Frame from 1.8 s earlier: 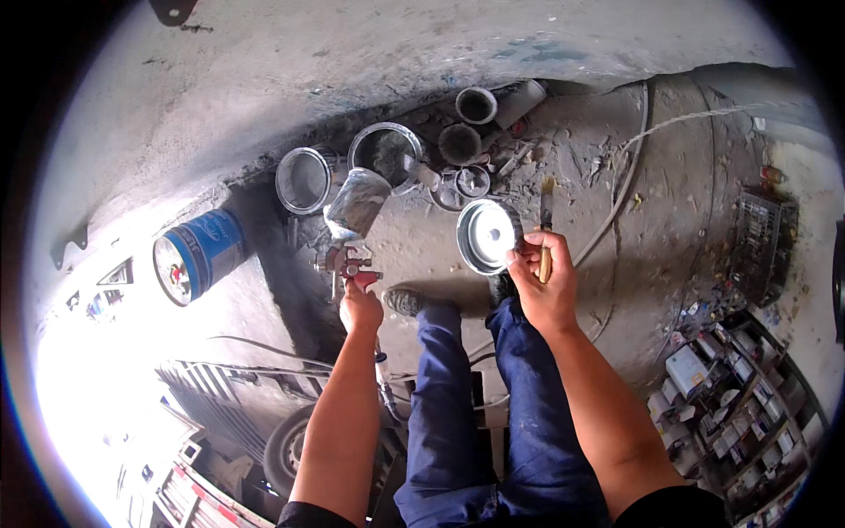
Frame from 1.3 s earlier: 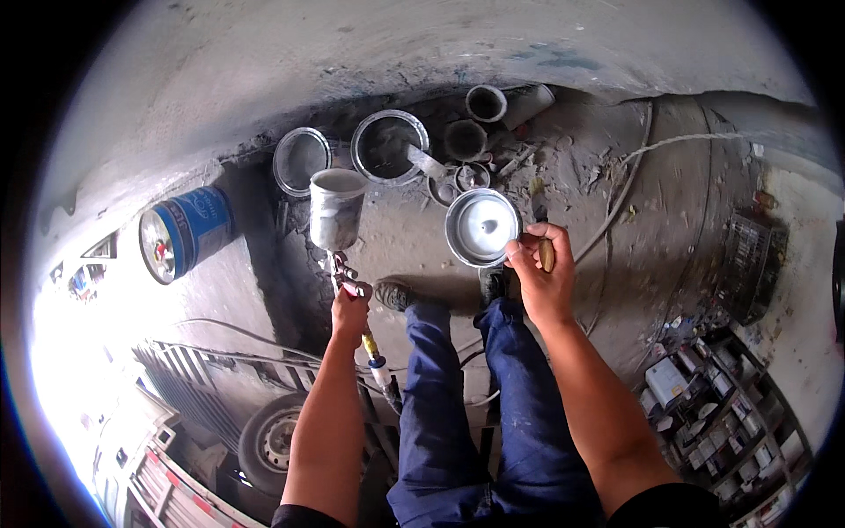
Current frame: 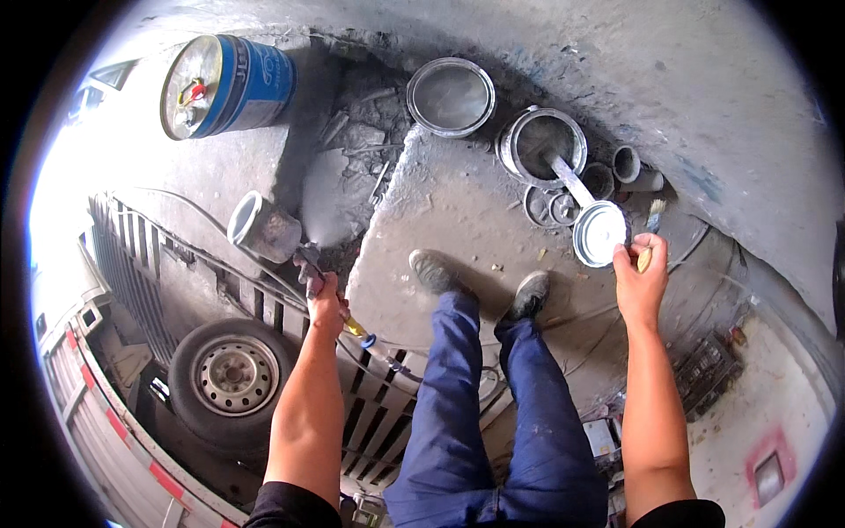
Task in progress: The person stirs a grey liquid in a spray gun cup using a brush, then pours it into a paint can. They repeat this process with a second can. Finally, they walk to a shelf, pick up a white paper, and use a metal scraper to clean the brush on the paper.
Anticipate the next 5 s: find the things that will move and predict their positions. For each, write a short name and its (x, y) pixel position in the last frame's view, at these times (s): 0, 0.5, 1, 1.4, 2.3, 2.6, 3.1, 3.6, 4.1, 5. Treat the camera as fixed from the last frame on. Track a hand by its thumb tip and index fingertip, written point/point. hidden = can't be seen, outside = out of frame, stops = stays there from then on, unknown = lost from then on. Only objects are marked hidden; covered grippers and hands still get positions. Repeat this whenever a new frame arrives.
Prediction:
spray gun with cup: (291, 251) (295, 248) (450, 195) (449, 196) (315, 312) (287, 351) (342, 317) (358, 280) (379, 278) (386, 284)
round cup lid: (599, 234) (590, 265) (627, 291) (648, 282) (433, 205) (273, 141) (189, 69) (187, 87) stops
small paint brush: (650, 238) (637, 269) (663, 302) (674, 301) (498, 179) (317, 71) (211, 20) (198, 47) (216, 48) (216, 48)
left hand: (334, 274)/(334, 280) (348, 278)/(333, 277) (463, 259)/(449, 249) (469, 265)/(455, 257) (343, 348)/(344, 353) (316, 360)/(322, 364) (371, 330)/(376, 337) (385, 306)/(391, 306) (413, 299)/(415, 299) (461, 305)/(454, 303)
right hand: (618, 248)/(636, 239) (609, 282)/(627, 273) (639, 308)/(654, 303) (658, 296)/(671, 292) (473, 213)/(485, 191) (309, 120)/(305, 90) (209, 44)/(206, 34) (202, 61)/(203, 48) (347, 107)/(340, 105) (482, 240)/(473, 222)

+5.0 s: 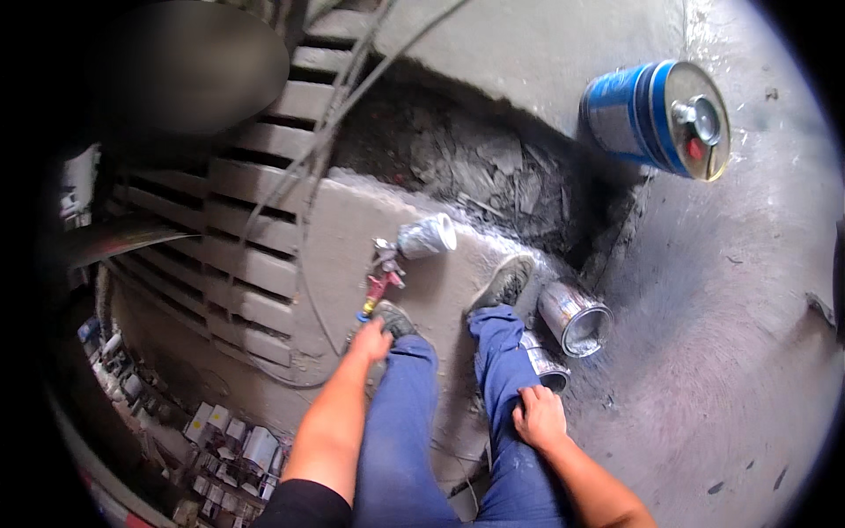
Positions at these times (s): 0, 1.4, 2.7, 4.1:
left hand: (397, 335)/(387, 318) outside outside/(419, 527) (300, 502)/(313, 489)
right hand: (523, 409)/(528, 393) (518, 366)/(558, 363) (261, 449)/(264, 448) (235, 452)/(233, 450)

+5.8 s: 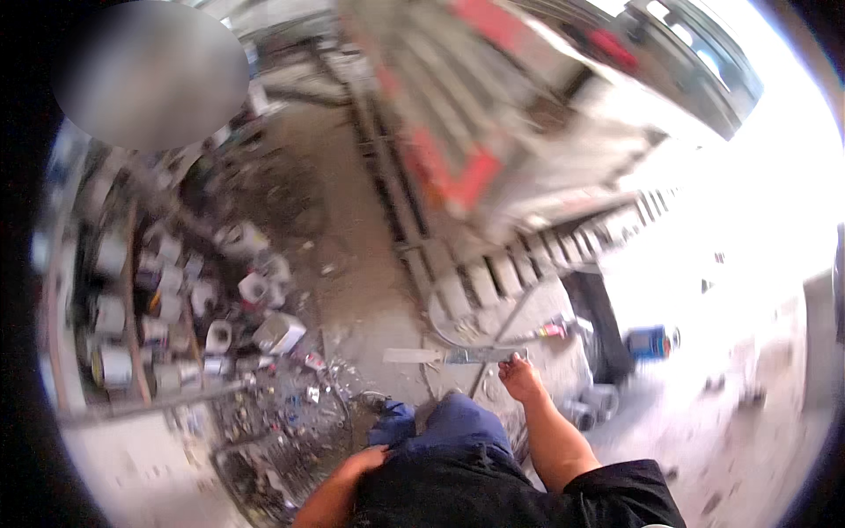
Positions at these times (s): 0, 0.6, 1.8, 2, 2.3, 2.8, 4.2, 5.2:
flat metal stirring stick: hidden (580, 423) (580, 423) (580, 421) (590, 424) (591, 433) (559, 432) (569, 421)
flat metal stirring stick: (452, 355) (587, 441) (590, 432) stops
left hand: (393, 452)/(389, 447) (484, 423)/(477, 409) (495, 420)/(492, 416) (495, 420)/(491, 416) (492, 419)/(489, 415) (492, 419)/(489, 415) (495, 414)/(493, 409) (482, 409)/(482, 405)
right hand: (515, 353)/(511, 356) (589, 474)/(589, 473) (577, 436)/(570, 438) (567, 422)/(561, 428) (576, 433)/(572, 434) (578, 451)/(574, 449) (529, 443)/(535, 447) (545, 425)/(538, 421)

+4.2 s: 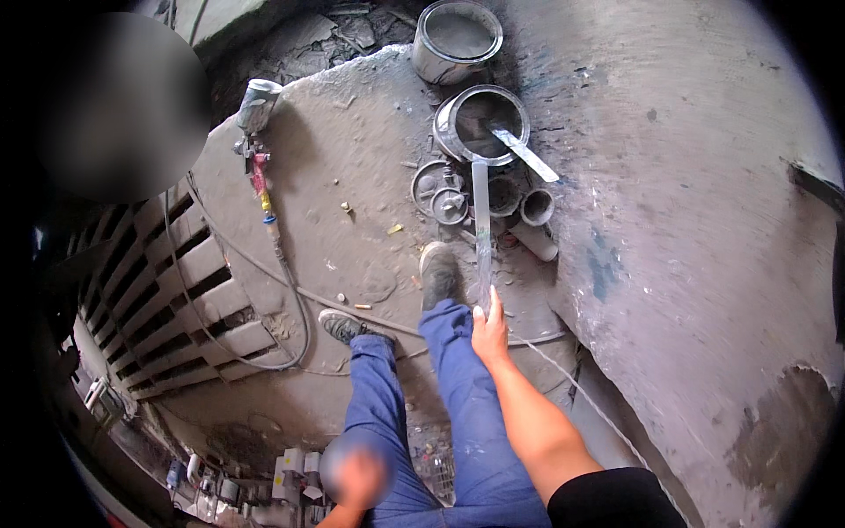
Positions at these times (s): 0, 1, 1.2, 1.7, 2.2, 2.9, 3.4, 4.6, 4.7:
flat metal stirring stick: (482, 235) (470, 182) (460, 210) (464, 207) (458, 156) (442, 92) (416, 130) (417, 159) (408, 167)
right hand: (478, 309)/(496, 286) (461, 236)/(446, 247) (449, 266)/(435, 277) (460, 283)/(446, 277) (443, 227)/(462, 221) (421, 150)/(429, 157) (405, 203)/(406, 208) (401, 224)/(427, 192) (403, 238)/(427, 205)

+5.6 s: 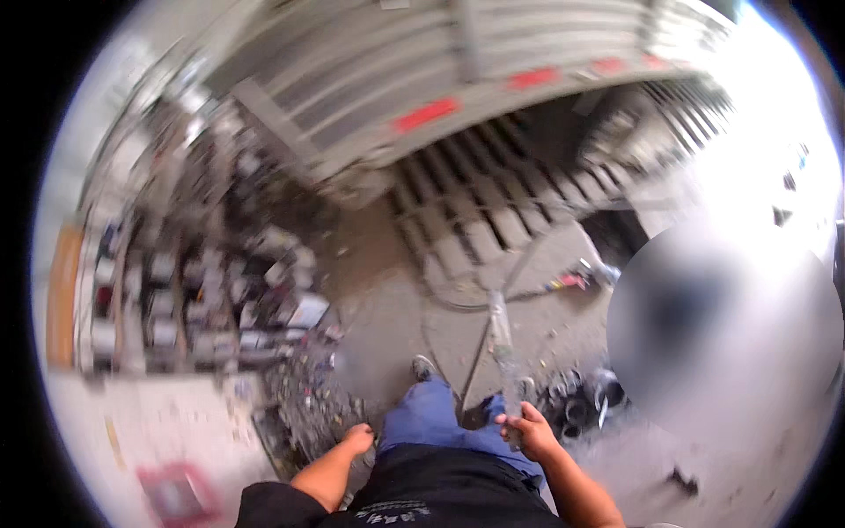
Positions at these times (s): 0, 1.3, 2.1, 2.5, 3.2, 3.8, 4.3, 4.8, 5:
flat metal stirring stick: (504, 363) (274, 362) (334, 386) (349, 390) (302, 391) (234, 403) (204, 421) (216, 421) (222, 419)
white paper sheet: hidden (314, 436) (314, 436) (326, 440) (250, 435) (223, 433) (202, 421) stops
left hand: (378, 432)/(376, 431) (339, 489)/(343, 494) (324, 440)/(325, 444) (331, 444)/(333, 449) (266, 450)/(260, 445) (229, 439)/(231, 439) (206, 432)/(207, 422) stops
right hand: (513, 419)/(514, 411) (289, 369)/(291, 368) (329, 408)/(335, 407) (342, 414)/(345, 411) (306, 412)/(311, 409) (246, 410)/(242, 401) (226, 426)/(218, 417) (238, 421)/(230, 416) (242, 418)/(234, 414)

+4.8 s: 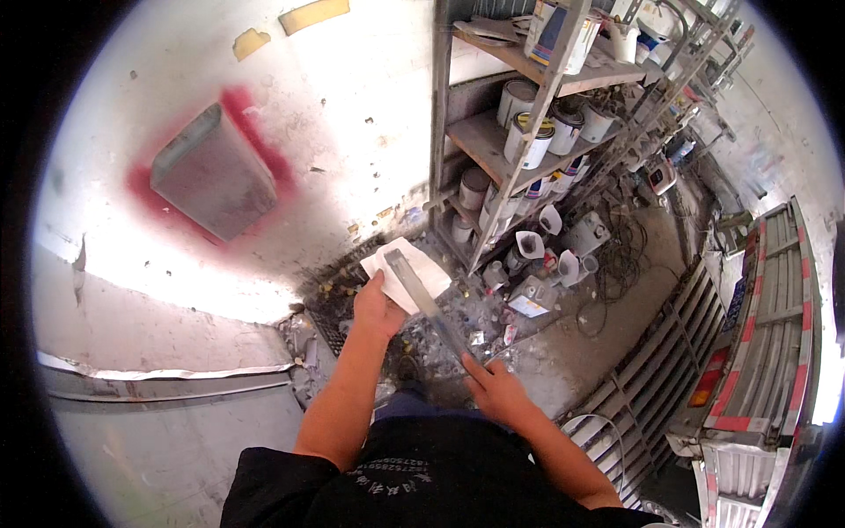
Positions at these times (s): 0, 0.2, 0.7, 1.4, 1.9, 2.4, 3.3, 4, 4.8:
flat metal stirring stick: (429, 306) (439, 320) (467, 306) (451, 274) (451, 315) (470, 280) (453, 286) (532, 305) (457, 302)
white paper sheet: (405, 275) (408, 278) (415, 266) (419, 255) (413, 256) (430, 262) (426, 256) (412, 258) (421, 284)
left hand: (383, 271)/(399, 263) (383, 272)/(398, 265) (385, 259)/(404, 250) (390, 253)/(410, 242) (385, 253)/(404, 243) (397, 253)/(419, 242) (391, 255)/(414, 236) (378, 255)/(400, 236) (394, 276)/(418, 257)
right hand: (470, 385)/(466, 358) (481, 395)/(475, 370) (507, 374)/(503, 344) (496, 351)/(495, 339) (489, 376)/(493, 363) (505, 360)/(487, 368) (494, 354)/(499, 341) (540, 378)/(545, 372) (492, 377)/(492, 350)

